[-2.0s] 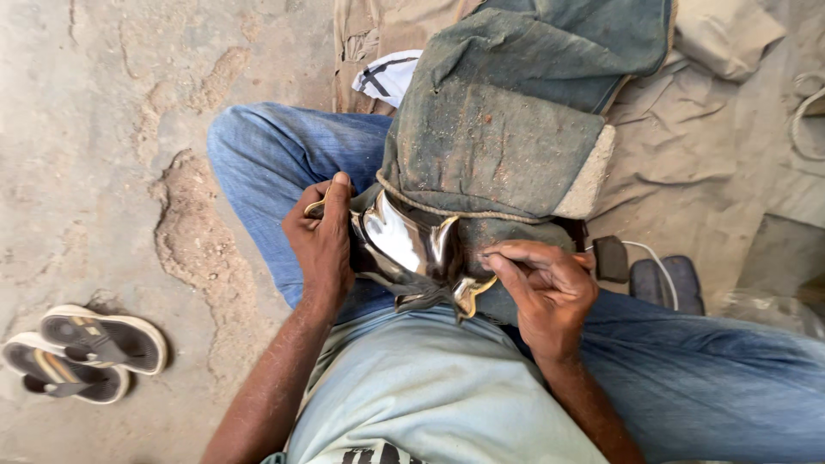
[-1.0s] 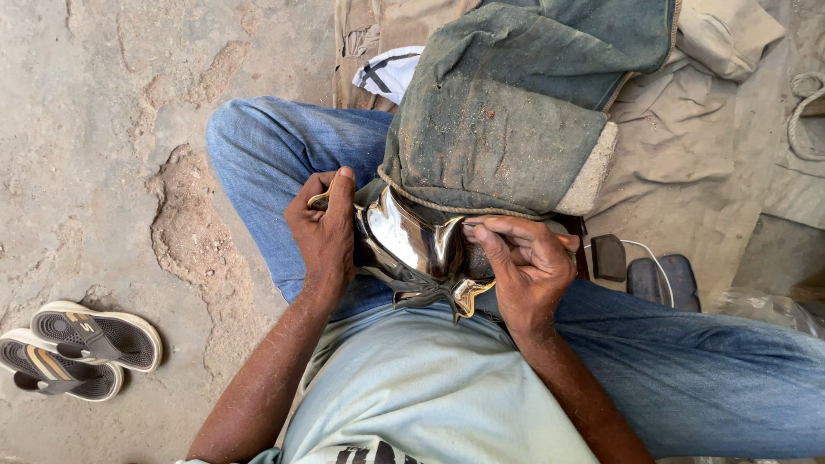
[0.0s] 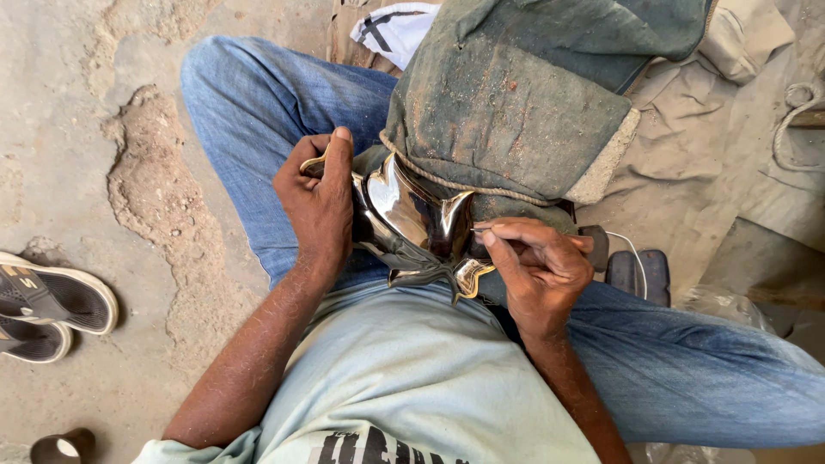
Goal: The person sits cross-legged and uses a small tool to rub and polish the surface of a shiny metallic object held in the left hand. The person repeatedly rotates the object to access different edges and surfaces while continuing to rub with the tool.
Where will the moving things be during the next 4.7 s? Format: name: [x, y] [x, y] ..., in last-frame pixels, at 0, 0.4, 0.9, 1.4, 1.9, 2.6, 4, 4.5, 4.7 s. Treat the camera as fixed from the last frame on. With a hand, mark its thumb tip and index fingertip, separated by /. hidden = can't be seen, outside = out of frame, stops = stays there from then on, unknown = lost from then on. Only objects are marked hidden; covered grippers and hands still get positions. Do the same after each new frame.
small thin metal hand tool: [494, 232] [489, 241] [484, 252] [481, 260] [486, 216] [480, 226] [475, 270] [512, 228] [515, 226]
left hand: [340, 134]/[351, 151] [339, 132]/[350, 151] [339, 133]/[350, 152] [342, 133]/[351, 154] [341, 132]/[348, 152] [341, 134]/[348, 153] [348, 132]/[353, 152] [362, 136]/[356, 129] [365, 140]/[354, 139]
right hand: [491, 235]/[498, 227] [487, 244]/[495, 239] [481, 250]/[488, 246] [478, 260]/[482, 254] [487, 218]/[497, 209] [479, 228]/[487, 223] [475, 273]/[479, 266] [514, 233]/[532, 219] [517, 230]/[536, 219]

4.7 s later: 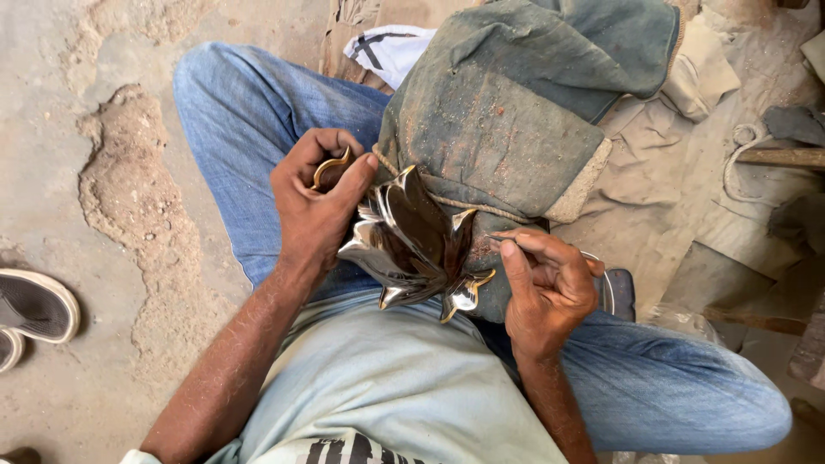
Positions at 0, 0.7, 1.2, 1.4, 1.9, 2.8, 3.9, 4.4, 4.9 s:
shiny metal lotus-shaped ornament: [406, 240] [389, 303] [393, 304] [390, 303] [390, 304] [389, 303] [399, 256] stops
small thin metal hand tool: [507, 241] [463, 259] [461, 251] [460, 248] [461, 249] [451, 262] [474, 239] [475, 241] [474, 253]
left hand: [370, 154]/[359, 154] [358, 328]/[321, 296] [358, 334]/[325, 299] [356, 331]/[324, 298] [358, 336]/[325, 301] [355, 328]/[323, 299] [367, 214]/[350, 208] [371, 208]/[352, 202] [368, 196]/[351, 194]
right hand: [508, 245]/[526, 236] [468, 264]/[482, 250] [462, 254]/[476, 243] [461, 252]/[474, 241] [456, 252]/[470, 242] [452, 268]/[460, 265] [470, 243]/[482, 233] [470, 242]/[478, 235] [470, 258]/[482, 249]

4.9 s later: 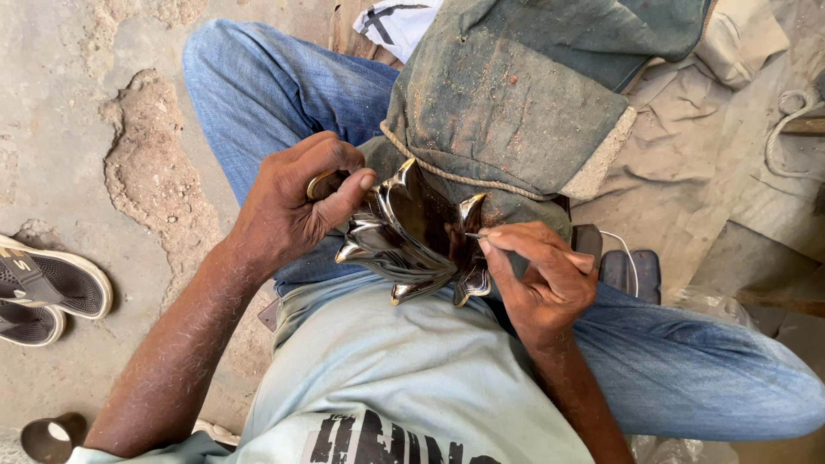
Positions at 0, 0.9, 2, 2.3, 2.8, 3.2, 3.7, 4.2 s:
shiny metal lotus-shaped ornament: [406, 235] [403, 226] [404, 224] [416, 236] [409, 294] stops
small thin metal hand tool: [486, 237] [485, 243] [487, 264] [499, 233] [487, 246] [479, 244] [477, 247] [473, 258]
left hand: [372, 177]/[355, 176] [365, 163]/[354, 162] [359, 154]/[353, 157] [366, 180]/[356, 178] [352, 285]/[341, 290] stops
right hand: [482, 242]/[495, 233] [482, 249]/[494, 242] [482, 264]/[496, 263] [498, 236]/[514, 228] [485, 252]/[501, 241] [477, 251]/[493, 239] [476, 254]/[489, 242] [471, 264]/[484, 255]

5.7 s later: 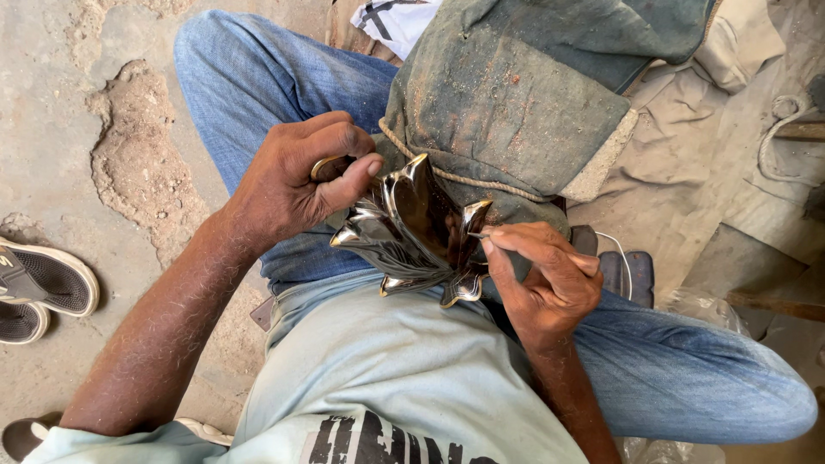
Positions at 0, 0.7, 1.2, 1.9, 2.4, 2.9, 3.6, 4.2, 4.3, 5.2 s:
shiny metal lotus-shaped ornament: [410, 229] [405, 224] [407, 222] [404, 219] [404, 219] [403, 218] [414, 236] [414, 237] [421, 237] [416, 245]
small thin metal hand tool: [489, 236] [483, 245] [484, 253] [481, 254] [480, 257] [478, 264] [561, 249] [505, 262] [508, 251] [506, 237]
left hand: [379, 165]/[366, 160] [379, 158]/[366, 156] [379, 150]/[361, 154] [373, 144]/[365, 147] [373, 142]/[363, 145] [373, 140]/[363, 144] [347, 233]/[341, 240] [379, 278]/[368, 229] [394, 282]/[386, 233] [383, 287]/[369, 249]
right hand: [485, 241]/[499, 232] [481, 249]/[492, 245] [481, 254]/[493, 253] [476, 258]/[490, 253] [478, 258]/[491, 255] [474, 262]/[485, 263] [574, 252]/[588, 244] [496, 265]/[513, 253] [505, 260]/[520, 250] [505, 244]/[516, 234]

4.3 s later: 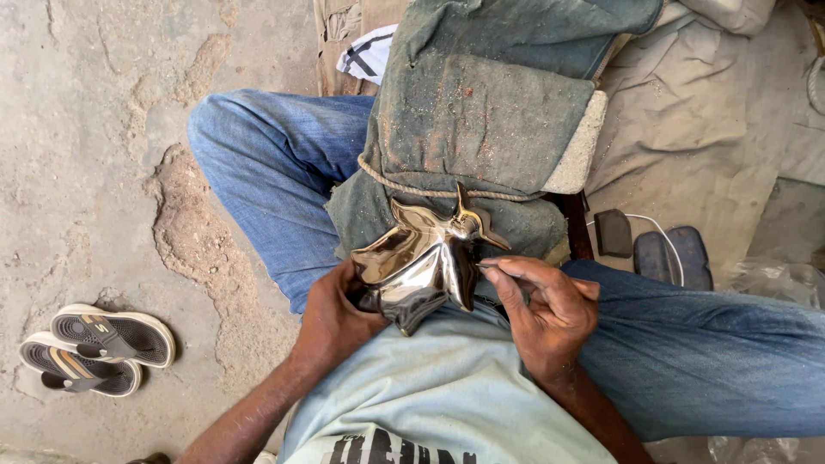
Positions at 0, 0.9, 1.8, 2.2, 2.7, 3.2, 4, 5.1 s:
small thin metal hand tool: [494, 266] [492, 251] [497, 288] [494, 292] [506, 270] [485, 253] [493, 276] [514, 261]
left hand: [399, 309]/[386, 263] [395, 314]/[378, 279] [398, 312]/[379, 267] [397, 311]/[378, 269] [391, 311]/[379, 266] [394, 311]/[378, 267] [390, 309]/[381, 267] [407, 320]/[372, 273]
right hand: [493, 275]/[504, 263] [493, 258]/[501, 247] [499, 290]/[509, 284] [493, 298]/[503, 291] [504, 275]/[514, 263] [484, 262]/[491, 249] [495, 280]/[504, 275] [507, 263]/[515, 256]

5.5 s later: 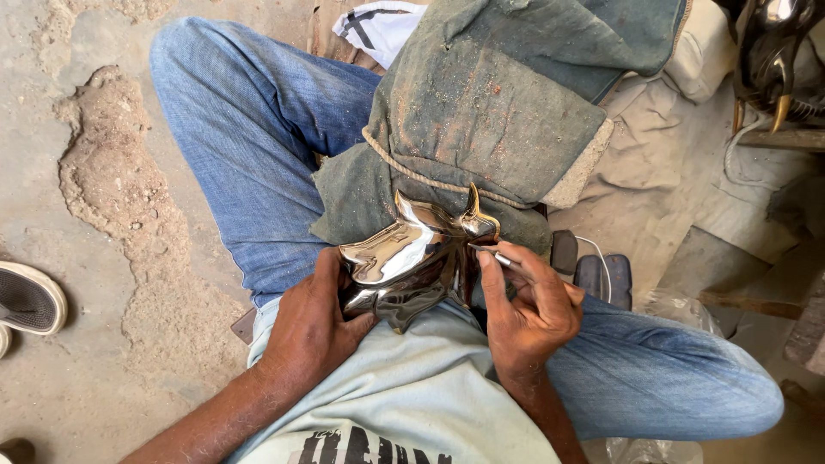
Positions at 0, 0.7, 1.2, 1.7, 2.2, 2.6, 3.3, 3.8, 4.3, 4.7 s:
small thin metal hand tool: [498, 256] [488, 246] [485, 255] [531, 275] [487, 267] [485, 266] [482, 279] [479, 291] [476, 300] [479, 307]
left hand: [376, 313]/[344, 258] [377, 315]/[345, 259] [379, 313]/[349, 262] [368, 318]/[343, 249] [369, 319]/[344, 226] stops
right hand: [485, 255]/[504, 242] [483, 247]/[499, 240] [482, 260]/[493, 253] [533, 279]/[549, 273] [486, 274]/[499, 267] [484, 273]/[496, 265] [483, 287]/[492, 281] [478, 298]/[485, 296] [478, 305]/[483, 299] [482, 313]/[487, 309]

